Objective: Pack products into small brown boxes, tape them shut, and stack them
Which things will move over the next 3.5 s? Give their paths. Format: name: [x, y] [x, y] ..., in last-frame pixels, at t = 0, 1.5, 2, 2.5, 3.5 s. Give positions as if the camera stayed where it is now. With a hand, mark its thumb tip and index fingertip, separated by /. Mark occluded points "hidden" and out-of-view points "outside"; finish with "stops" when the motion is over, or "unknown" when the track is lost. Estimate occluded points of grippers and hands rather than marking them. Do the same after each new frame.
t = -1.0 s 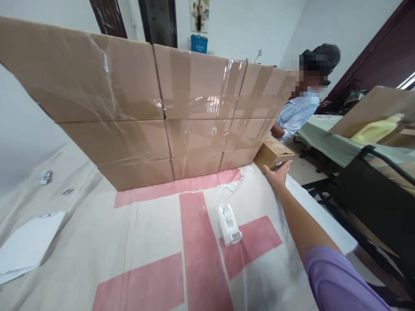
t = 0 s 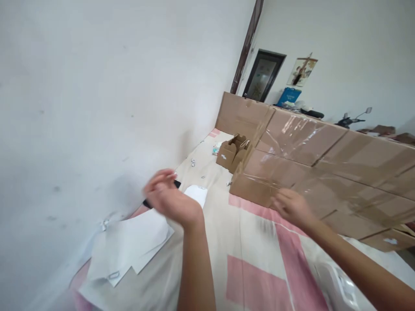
small brown cardboard box: [229, 153] [191, 168] [186, 168] [187, 167] [193, 162]
pink and blue pack of wet wipes: [215, 149] [219, 146] [220, 148] [221, 147] [216, 191]
right hand: [271, 202]/[276, 205] [213, 147]/[213, 149] [211, 147]/[210, 150] [212, 146]/[210, 147] [218, 206]/[221, 217]

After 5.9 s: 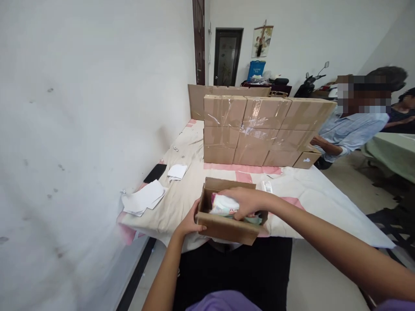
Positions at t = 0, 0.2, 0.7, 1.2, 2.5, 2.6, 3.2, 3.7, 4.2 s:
small brown cardboard box: [230, 214] [229, 213] [227, 213] [229, 210] [231, 194] [230, 191] [230, 175] stops
pink and blue pack of wet wipes: [230, 207] [225, 206] [219, 213] [228, 211] hidden hidden hidden hidden hidden
left hand: [206, 229]/[204, 198] [206, 229]/[203, 197] [207, 231]/[202, 197] [201, 222]/[202, 204] [233, 206]/[230, 189] [232, 203]/[229, 186] [240, 188]/[240, 180] [272, 197]/[271, 182] [274, 203]/[269, 178]
right hand: [236, 218]/[218, 194] [227, 219]/[216, 200] [223, 222]/[214, 206] [253, 227]/[252, 207] [251, 198]/[246, 192] [250, 195]/[245, 190] [284, 183]/[279, 189] [274, 187]/[274, 194] [273, 190]/[277, 194]

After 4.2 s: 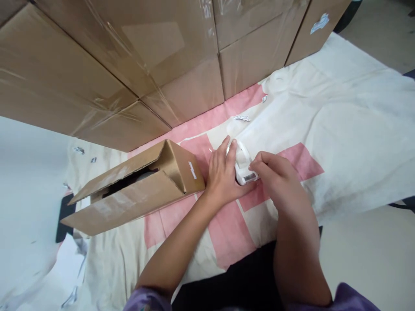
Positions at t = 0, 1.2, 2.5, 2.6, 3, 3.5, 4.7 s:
white tape dispenser: [242, 163] [234, 158] stops
left hand: [260, 182]/[236, 139] [252, 171]/[219, 137] [255, 171]/[223, 138] [256, 171]/[224, 137] [252, 177]/[232, 142] [248, 169]/[232, 142] [248, 166]/[227, 140]
right hand: [252, 166]/[261, 176] [248, 175]/[272, 185] [247, 177]/[257, 172] [247, 177]/[256, 173] [248, 176]/[254, 173] [248, 176]/[255, 175] [248, 176]/[256, 177]

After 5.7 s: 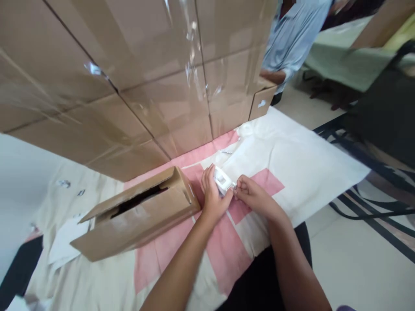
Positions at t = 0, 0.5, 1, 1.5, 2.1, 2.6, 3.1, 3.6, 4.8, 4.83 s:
small brown cardboard box: [138, 214] [138, 214] [138, 214] [138, 214] [138, 214] [138, 214] [138, 214] [138, 214] [149, 215] [149, 215]
strip of clear tape: hidden hidden hidden hidden hidden hidden hidden [230, 184] [164, 188] [165, 189]
left hand: [230, 188]/[215, 167] [226, 186]/[215, 168] [227, 184]/[214, 168] [227, 184]/[215, 168] [220, 180]/[218, 170] [218, 180]/[218, 171] [223, 189]/[226, 189] [228, 198]/[233, 203] [155, 195]/[155, 199] [155, 195]/[155, 198]
right hand: [232, 191]/[239, 190] [234, 193]/[241, 189] [236, 194]/[240, 191] [238, 193]/[245, 191] [237, 189]/[245, 190] [233, 193]/[237, 195] [232, 189]/[232, 191] [239, 188]/[243, 189] [171, 198]/[163, 195] [171, 198]/[163, 195]

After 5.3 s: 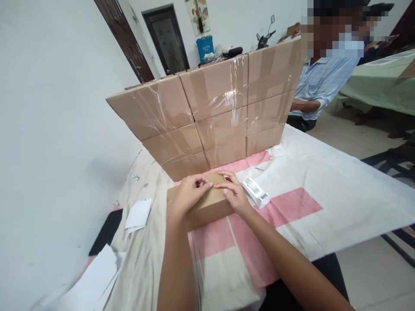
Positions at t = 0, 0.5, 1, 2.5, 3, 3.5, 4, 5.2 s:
small brown cardboard box: [201, 203] [203, 203] [204, 200] [210, 198] stops
strip of clear tape: [211, 187] [205, 192] [200, 189] hidden hidden [202, 193] stops
small stack of white paper slips: [138, 215] [138, 215] [138, 215] [138, 215] [131, 212] [139, 227] [141, 256] [157, 241]
left hand: [211, 185]/[208, 190] [205, 182]/[201, 191] [202, 188]/[197, 187] [158, 187]/[166, 175] outside [103, 222]/[107, 217] [147, 264]/[115, 257] [128, 293]/[114, 273]
right hand: [222, 189]/[214, 188] [222, 188]/[214, 189] [222, 188]/[214, 189] [182, 270]/[168, 275] [134, 213]/[136, 207] [155, 230]/[153, 228] [154, 246]/[150, 245] [162, 241]/[160, 234]

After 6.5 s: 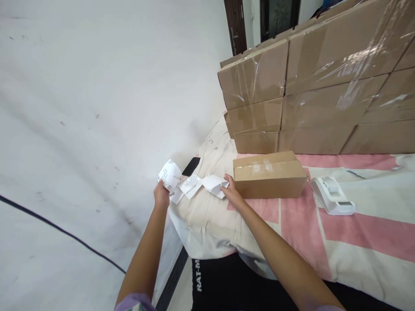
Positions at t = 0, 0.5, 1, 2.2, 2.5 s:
small stack of white paper slips: [215, 185] [214, 179] [218, 177] [220, 173] [220, 173]
white printed label sheets: [171, 175] [159, 176] [178, 177] [212, 196] [213, 197]
left hand: [162, 178]/[166, 178] [147, 177]/[152, 181] [163, 173]/[167, 177] [206, 191]/[208, 192] [205, 192]/[207, 192]
right hand: [221, 188]/[222, 175] [223, 181]/[223, 181] [216, 189]/[214, 183] [218, 183]/[225, 190] [218, 184]/[224, 190]

